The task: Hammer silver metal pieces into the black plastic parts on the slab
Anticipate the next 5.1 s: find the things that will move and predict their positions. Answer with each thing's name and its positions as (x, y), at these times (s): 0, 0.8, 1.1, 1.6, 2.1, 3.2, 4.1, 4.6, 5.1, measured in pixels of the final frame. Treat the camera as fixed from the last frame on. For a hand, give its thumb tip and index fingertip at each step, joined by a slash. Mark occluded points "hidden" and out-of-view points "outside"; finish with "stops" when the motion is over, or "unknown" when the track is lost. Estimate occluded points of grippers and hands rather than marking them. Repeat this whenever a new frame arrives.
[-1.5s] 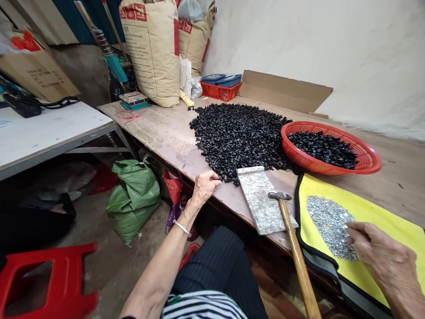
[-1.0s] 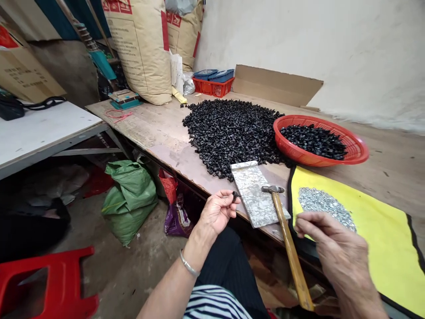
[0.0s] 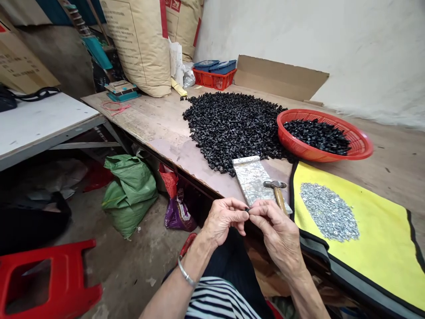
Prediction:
wooden-handled hammer: (280, 201) (280, 201) (280, 201) (280, 201) (280, 201) (300, 243) (291, 231) (283, 233) (275, 230)
right hand: (253, 212)/(251, 220) (257, 212)/(259, 211) (252, 212)/(253, 209) (250, 214)/(253, 212) (254, 218)/(257, 215) (285, 229)/(288, 228) (294, 251)/(291, 231) (288, 250)/(287, 232) (285, 250)/(284, 231)

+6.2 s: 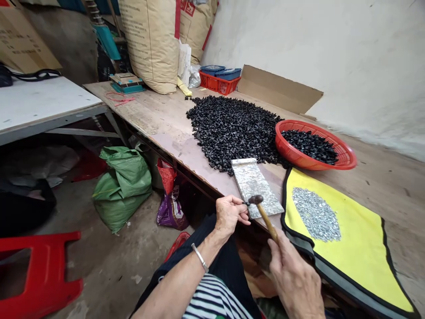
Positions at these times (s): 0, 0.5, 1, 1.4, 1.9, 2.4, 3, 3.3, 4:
wooden-handled hammer: (269, 224) (286, 229) (273, 224) (275, 206) (280, 219) stops
small black plastic part: (246, 204) (247, 204) (245, 204) (241, 203) (241, 210) (232, 198) (258, 197) hidden hidden
left hand: (249, 205)/(244, 205) (248, 206)/(244, 204) (248, 205)/(244, 204) (242, 207)/(238, 204) (242, 213)/(236, 211) (233, 198)/(227, 198) (243, 206)/(240, 202) (235, 200)/(234, 200) (229, 176)/(231, 178)
right hand: (275, 242)/(276, 227) (277, 241)/(282, 227) (270, 235)/(273, 224) (276, 214)/(275, 210) (246, 216)/(243, 209) (234, 205)/(235, 199) (265, 189)/(267, 195) (299, 157)/(300, 162) (309, 209)/(303, 211)

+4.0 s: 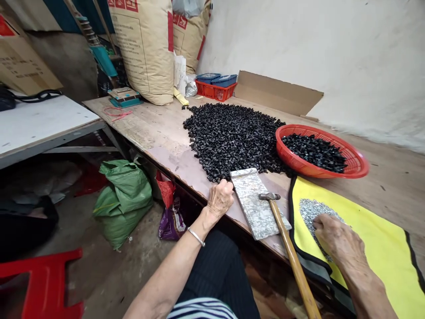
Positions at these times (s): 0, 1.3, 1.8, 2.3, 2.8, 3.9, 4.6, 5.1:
wooden-handled hammer: (287, 241) (287, 241) (287, 241) (287, 241) (287, 241) (287, 241) (285, 226) (293, 245)
small black plastic part: hidden (252, 215) (270, 233) (260, 231) (258, 235) (259, 240) (247, 221) (242, 219)
tiny silver metal piece: hidden hidden (274, 233) (263, 231) hidden hidden hidden hidden
left hand: (229, 190)/(231, 193) (251, 210)/(249, 210) (270, 227)/(265, 229) (261, 227)/(257, 231) (259, 231)/(256, 236) (263, 242)/(260, 240) (248, 222)/(242, 220) (243, 219)/(237, 217)
right hand: (320, 226)/(313, 227) (333, 225)/(332, 230) (281, 239)/(278, 245) (265, 231)/(266, 237) (260, 234)/(263, 233) (262, 241)/(266, 243) (288, 242)/(288, 238) (345, 220)/(341, 216)

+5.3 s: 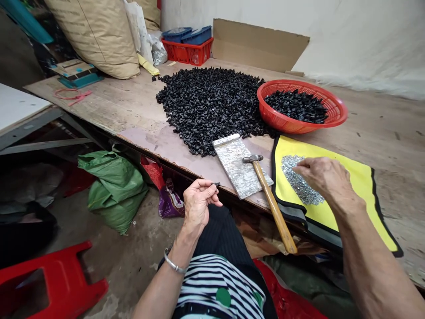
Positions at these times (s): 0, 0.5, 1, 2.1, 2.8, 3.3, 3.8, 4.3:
small black plastic part: (216, 184) (226, 188) (240, 200) (235, 206) (233, 210) (234, 208) (235, 195) (232, 183)
tiny silver metal piece: hidden hidden (276, 203) (238, 205) hidden hidden (238, 195) (234, 183)
left hand: (218, 185)/(212, 184) (227, 188)/(222, 187) (243, 201)/(238, 200) (238, 207)/(234, 207) (236, 211)/(233, 210) (237, 208)/(235, 208) (238, 196)/(234, 195) (235, 185)/(231, 185)
right hand: (297, 168)/(297, 168) (305, 177)/(302, 179) (286, 201)/(285, 202) (241, 205)/(242, 210) (236, 212)/(239, 209) (237, 208)/(240, 208) (254, 195)/(256, 192) (258, 193)/(262, 193)

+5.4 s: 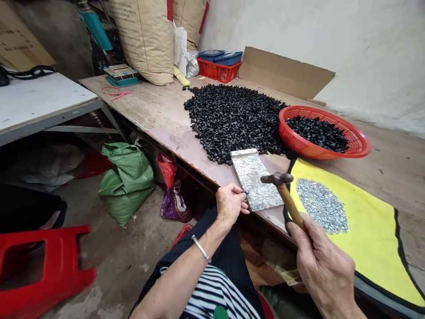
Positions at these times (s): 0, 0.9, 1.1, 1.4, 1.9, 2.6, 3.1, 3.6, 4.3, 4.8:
wooden-handled hammer: (293, 212) (267, 208) (279, 206) (288, 207) (263, 210) (261, 210) (274, 215) (263, 187) stops
small black plastic part: (245, 193) (244, 192) (244, 192) (244, 192) (243, 192) (241, 192) (234, 196) (228, 196) (238, 202) (240, 202)
tiny silver metal piece: (248, 193) (247, 192) (246, 192) (247, 191) hidden hidden (237, 195) hidden hidden hidden
left hand: (248, 195)/(244, 195) (248, 193)/(242, 194) (247, 194)/(242, 194) (245, 195)/(242, 194) (245, 195)/(242, 195) (245, 195)/(242, 195) (233, 198)/(228, 197) (225, 196)/(223, 198) (232, 202)/(235, 215) (234, 204)/(239, 214)
right hand: (286, 224)/(287, 211) (274, 224)/(275, 209) (280, 224)/(282, 206) (282, 226)/(286, 206) (276, 226)/(278, 208) (271, 224)/(271, 208) (268, 208)/(270, 199) (249, 198)/(245, 196) (238, 207)/(237, 197) (242, 209)/(240, 198)

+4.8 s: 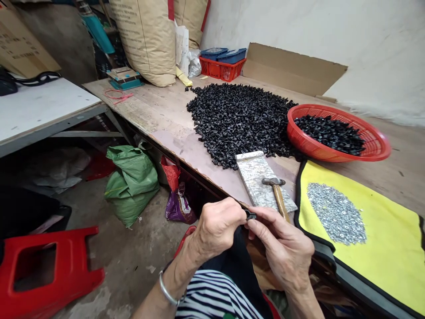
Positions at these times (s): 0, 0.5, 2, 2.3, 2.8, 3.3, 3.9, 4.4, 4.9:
wooden-handled hammer: (281, 204) (284, 206) (307, 221) (314, 223) (294, 228) (286, 211) (291, 225) stops
small black plastic part: (250, 214) (255, 211) (252, 197) (252, 197) (249, 195) (243, 203) (258, 222) hidden hidden
left hand: (244, 217)/(249, 227) (258, 212)/(251, 211) (256, 199)/(249, 196) (255, 199)/(249, 196) (251, 197)/(244, 195) (244, 204)/(237, 200) (261, 227)/(255, 221) (254, 224)/(250, 218) (209, 171)/(211, 168)
right hand: (252, 222)/(250, 210) (274, 222)/(279, 217) (298, 237)/(297, 225) (302, 238)/(308, 224) (289, 222)/(288, 213) (288, 219)/(284, 214) (261, 221)/(261, 234) (343, 154)/(336, 160) (309, 200)/(310, 203)

